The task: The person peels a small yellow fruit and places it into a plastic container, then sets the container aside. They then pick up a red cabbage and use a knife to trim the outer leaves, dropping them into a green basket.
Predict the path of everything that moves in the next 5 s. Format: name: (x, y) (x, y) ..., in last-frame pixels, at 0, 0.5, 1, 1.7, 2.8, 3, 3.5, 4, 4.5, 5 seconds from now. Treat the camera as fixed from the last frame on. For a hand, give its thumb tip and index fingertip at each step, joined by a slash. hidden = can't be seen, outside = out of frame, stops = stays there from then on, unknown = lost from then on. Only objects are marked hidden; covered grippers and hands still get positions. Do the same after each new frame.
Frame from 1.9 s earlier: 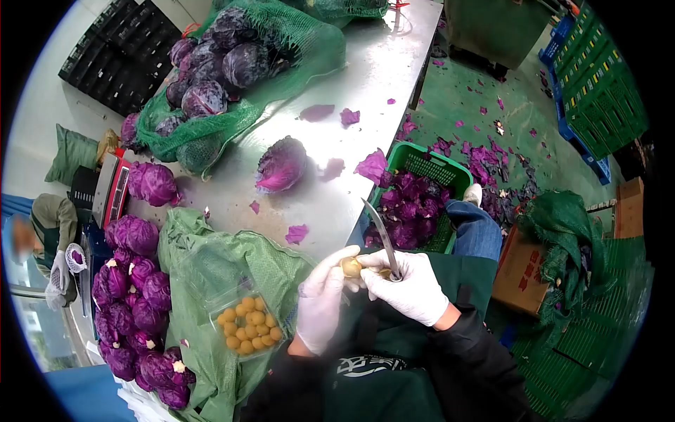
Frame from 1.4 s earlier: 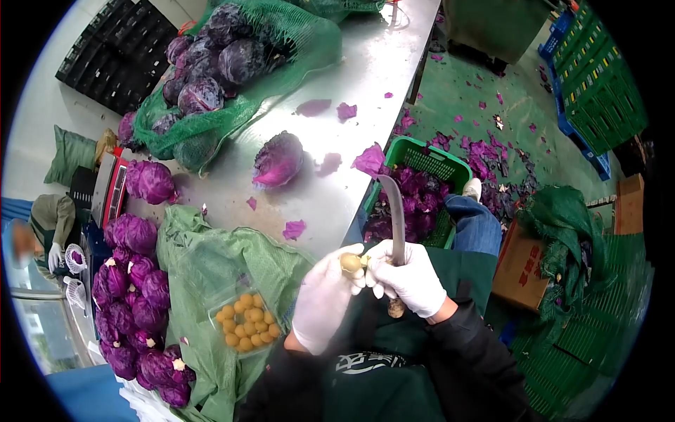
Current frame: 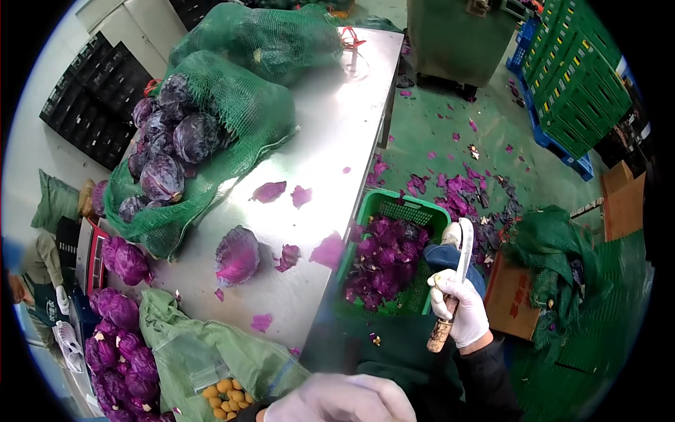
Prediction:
curved knife with wooden handle: (458, 283) (444, 290) (442, 296) (424, 291) (267, 404) (268, 408) (267, 406) (254, 417) outside outside
clear plastic container of yellow fruit: (226, 397) (226, 397) (226, 397) (226, 397) (226, 397) (226, 397) (225, 402) (211, 419) outside outside
left hand: outside outside outside (339, 358)/(320, 315) outside outside/(208, 419) outside outside outside outside
right hand: (442, 281)/(433, 283) (428, 289)/(418, 290) (427, 290)/(416, 291) (414, 277)/(411, 259) (252, 411)/(258, 408) (259, 418)/(266, 413) (260, 414)/(264, 408) outside/(250, 418) outside outside

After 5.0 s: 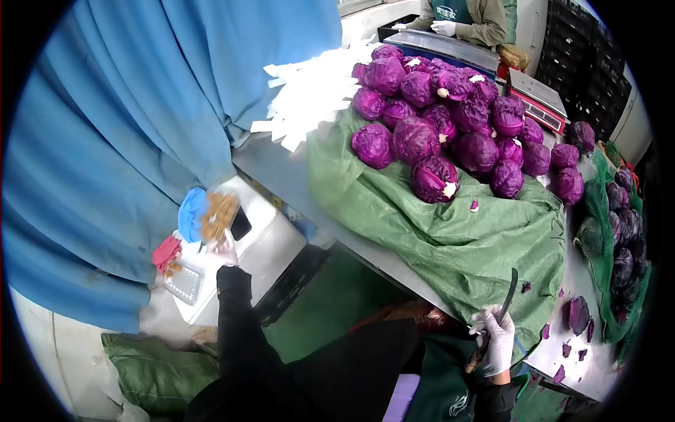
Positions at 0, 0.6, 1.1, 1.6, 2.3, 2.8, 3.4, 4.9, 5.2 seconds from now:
curved knife with wooden handle: (499, 320) (505, 328) (555, 362) (544, 399) (583, 339) (569, 393) (567, 398) (554, 410) (554, 389)
clear plastic container of yellow fruit: (218, 217) (209, 251) (280, 270) hidden hidden hidden hidden hidden hidden
red cabbage: (611, 230) (611, 230) (611, 230) (611, 230) (611, 249) (612, 276) (597, 307) (572, 358) (568, 360)
cupped dark purple cabbage leaf: (578, 314) (578, 314) (578, 314) (578, 314) (578, 314) (575, 383) hidden hidden hidden
left hand: (215, 241)/(211, 230) (226, 264)/(226, 269) (411, 132)/(397, 113) (612, 234)/(616, 230) (620, 258)/(622, 228) (615, 292)/(624, 269) (592, 310)/(617, 286) (573, 370)/(589, 348) (564, 372)/(588, 354)
right hand: (487, 310)/(486, 308) (499, 316)/(496, 314) (556, 357)/(563, 346) (548, 393)/(549, 392) (582, 334)/(583, 326) (569, 388)/(573, 385) (569, 392)/(572, 387) (547, 415)/(548, 416) (551, 391)/(552, 394)

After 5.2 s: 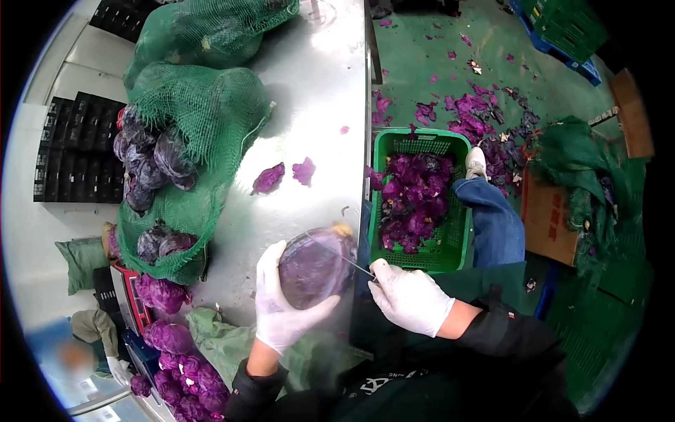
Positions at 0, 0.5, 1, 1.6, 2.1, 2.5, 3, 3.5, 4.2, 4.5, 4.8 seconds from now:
curved knife with wooden handle: (369, 273) (373, 256) (324, 280) (323, 299) (343, 239) (313, 308) (326, 304) (345, 289) (318, 289) (328, 301) (319, 314)
red cabbage: (315, 270) (316, 280) (292, 319) (287, 333) (289, 342) (286, 343) (300, 341) stops
left hand: (331, 298)/(284, 246) (342, 303)/(295, 253) (327, 328)/(265, 288) (319, 341)/(263, 309) (325, 349)/(277, 330) (320, 346)/(273, 327) (327, 348)/(298, 325) (320, 346)/(275, 326) (320, 361)/(279, 316) (325, 343)/(263, 308) (325, 345)/(275, 307)
right hand: (372, 287)/(379, 273) (370, 274)/(373, 253) (351, 301)/(325, 264) (328, 314)/(315, 286) (348, 247)/(346, 236) (307, 330)/(314, 306) (325, 328)/(344, 308) (330, 306)/(333, 277) (304, 313)/(313, 285) (337, 319)/(329, 293) (327, 319)/(317, 297)

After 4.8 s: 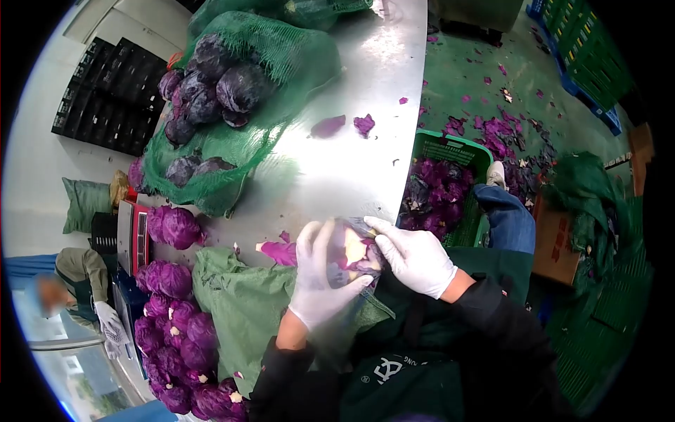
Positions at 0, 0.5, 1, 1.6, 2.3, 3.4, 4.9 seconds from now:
curved knife with wooden handle: (371, 234) (365, 233) (379, 215) (382, 223) (365, 221) (355, 205) (377, 220)
red cabbage: (346, 253) (347, 263) (334, 239) (352, 225) (342, 226) (343, 232) (329, 240)
left hand: (364, 278)/(329, 220) (361, 289)/(331, 239) (348, 263)/(297, 217) (368, 244)/(326, 211) (355, 242)/(314, 206) (356, 252)/(333, 201) (332, 256)/(290, 236)
right hand: (380, 238)/(372, 218) (366, 240)/(371, 227) (360, 231)/(370, 218) (386, 238)/(384, 211) (371, 234)/(366, 191) (366, 217)/(355, 191) (360, 250)/(369, 212)

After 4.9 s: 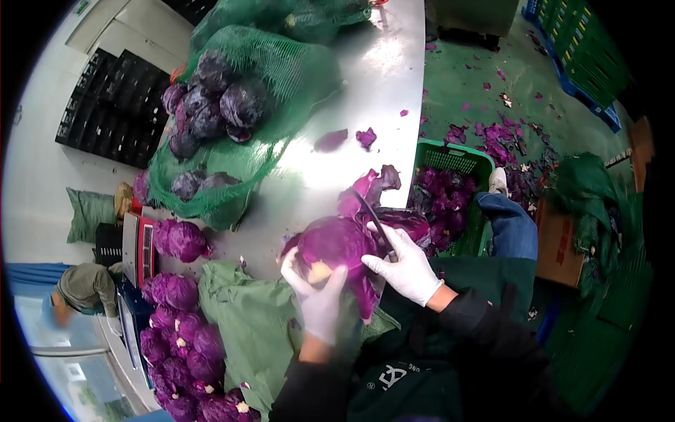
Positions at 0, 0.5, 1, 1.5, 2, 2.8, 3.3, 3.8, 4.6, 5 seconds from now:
curved knife with wooden handle: (381, 232) (377, 225) (386, 211) (400, 196) (374, 206) (383, 208) (437, 129) (404, 227) (383, 245) (390, 218)
red cabbage: (334, 253) (337, 269) (340, 245) (344, 243) (360, 235) (341, 243) (343, 241) (361, 246) (358, 236) (362, 235)
large torn purple cabbage leaf: hidden hidden hidden hidden hidden (372, 189) (380, 159) (382, 151) stops
left hand: (337, 269)/(295, 250) (343, 299)/(300, 265) (345, 275)/(315, 226) (356, 257)/(313, 225) (383, 255)/(344, 200) (356, 274)/(311, 225) (354, 268)/(311, 241) (324, 258)/(374, 258) (383, 264)/(336, 209) (388, 255)/(337, 208)
right hand: (364, 262)/(372, 224) (369, 232)/(377, 227) (367, 230)/(378, 217) (395, 201)/(402, 198) (381, 224)/(377, 202) (368, 241)/(372, 200) (432, 150)/(437, 133) (388, 258)/(385, 225) (392, 257)/(392, 216) (392, 226)/(390, 200)

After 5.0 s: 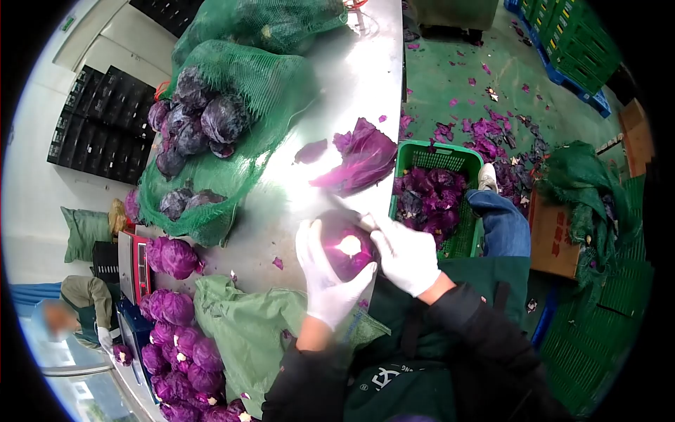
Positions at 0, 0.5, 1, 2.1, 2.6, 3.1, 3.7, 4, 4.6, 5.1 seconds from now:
curved knife with wooden handle: (369, 229) (379, 216) (367, 244) (358, 243) (383, 219) (357, 239) (332, 289) (396, 163) (420, 169) (451, 172)
red cabbage: (342, 248) (329, 258) (328, 258) (345, 262) (336, 263) (339, 263) (337, 260) (341, 264) (327, 257) (329, 254)
left hand: (370, 265)/(315, 223) (361, 279)/(298, 246) (354, 278)/(297, 248) (365, 289)/(318, 233) (350, 292)/(310, 243) (345, 294)/(316, 242) (347, 296)/(334, 247) (343, 294)/(323, 241) (342, 282)/(305, 234) (328, 274)/(301, 237)
right hand: (371, 237)/(368, 212) (351, 256)/(379, 192) (349, 260)/(361, 220) (363, 266)/(366, 243) (370, 242)/(378, 213) (373, 253)/(364, 237) (352, 279)/(345, 267) (392, 188)/(395, 186) (405, 186)/(418, 184) (440, 195)/(449, 182)

